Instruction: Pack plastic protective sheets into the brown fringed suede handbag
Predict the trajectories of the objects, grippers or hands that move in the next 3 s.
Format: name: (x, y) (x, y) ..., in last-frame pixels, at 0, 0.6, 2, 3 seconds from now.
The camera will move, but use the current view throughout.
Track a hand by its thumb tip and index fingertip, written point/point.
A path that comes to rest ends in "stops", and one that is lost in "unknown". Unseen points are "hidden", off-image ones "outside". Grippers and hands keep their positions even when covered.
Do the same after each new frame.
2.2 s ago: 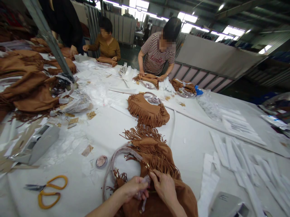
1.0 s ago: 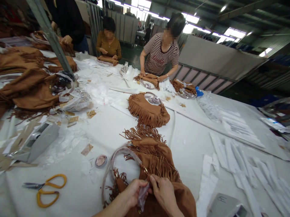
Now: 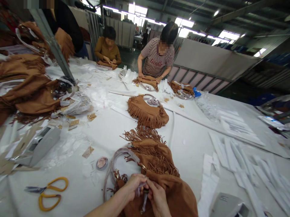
small translucent plastic sheet: (142, 187) (144, 177) (146, 175) (147, 180)
left hand: (147, 178)/(147, 181) (148, 176)/(146, 176) (148, 171)/(149, 173) (148, 174)/(148, 182)
right hand: (148, 178)/(147, 183) (149, 171)/(149, 178) (149, 170)/(148, 174) (149, 175)/(149, 178)

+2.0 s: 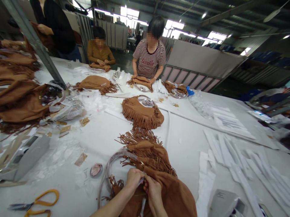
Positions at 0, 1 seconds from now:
left hand: (144, 175)/(145, 177) (144, 178)/(144, 187)

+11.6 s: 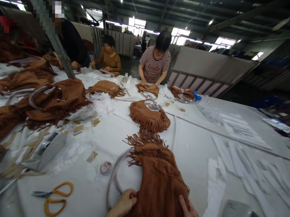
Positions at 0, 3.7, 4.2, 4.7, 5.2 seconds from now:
brown fringed suede handbag: (159, 186) (158, 197) (158, 194) (158, 192) (159, 191)
left hand: (137, 193)/(137, 192) outside outside (106, 165)/(104, 173) (110, 170)/(109, 173)
right hand: (180, 195)/(179, 193) (138, 214)/outside (136, 213)/outside unknown

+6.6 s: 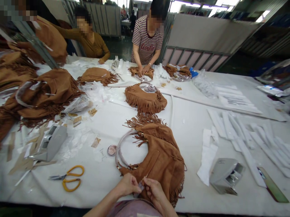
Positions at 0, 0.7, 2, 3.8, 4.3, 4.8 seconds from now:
small translucent plastic sheet: (140, 189) (141, 189) (142, 189) (145, 185) stops
left hand: (140, 190)/(137, 190) (145, 183)/(142, 188) (146, 184)/(144, 189) (145, 178)/(144, 181) stops
right hand: (144, 177)/(143, 183) (151, 178)/(148, 174) (150, 180)/(146, 176) (147, 174)/(148, 180) (148, 175)/(149, 184) (146, 181)/(148, 185)

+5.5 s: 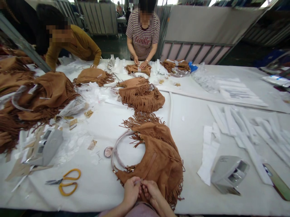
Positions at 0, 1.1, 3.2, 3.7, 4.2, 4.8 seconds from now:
brown fringed suede handbag: (158, 165) (157, 164) (155, 175) (155, 175) (157, 171) (156, 167)
piece of clear tape: hidden hidden (239, 193) (222, 191) (204, 189) (141, 184)
left hand: (139, 180)/(142, 181) (144, 182)/(142, 191) (142, 184)/(138, 193) (143, 184)/(139, 193) (143, 181)/(140, 190) (140, 183)/(140, 190)
right hand: (141, 181)/(142, 186) (142, 180)/(142, 189) (240, 187)/(238, 191) unknown

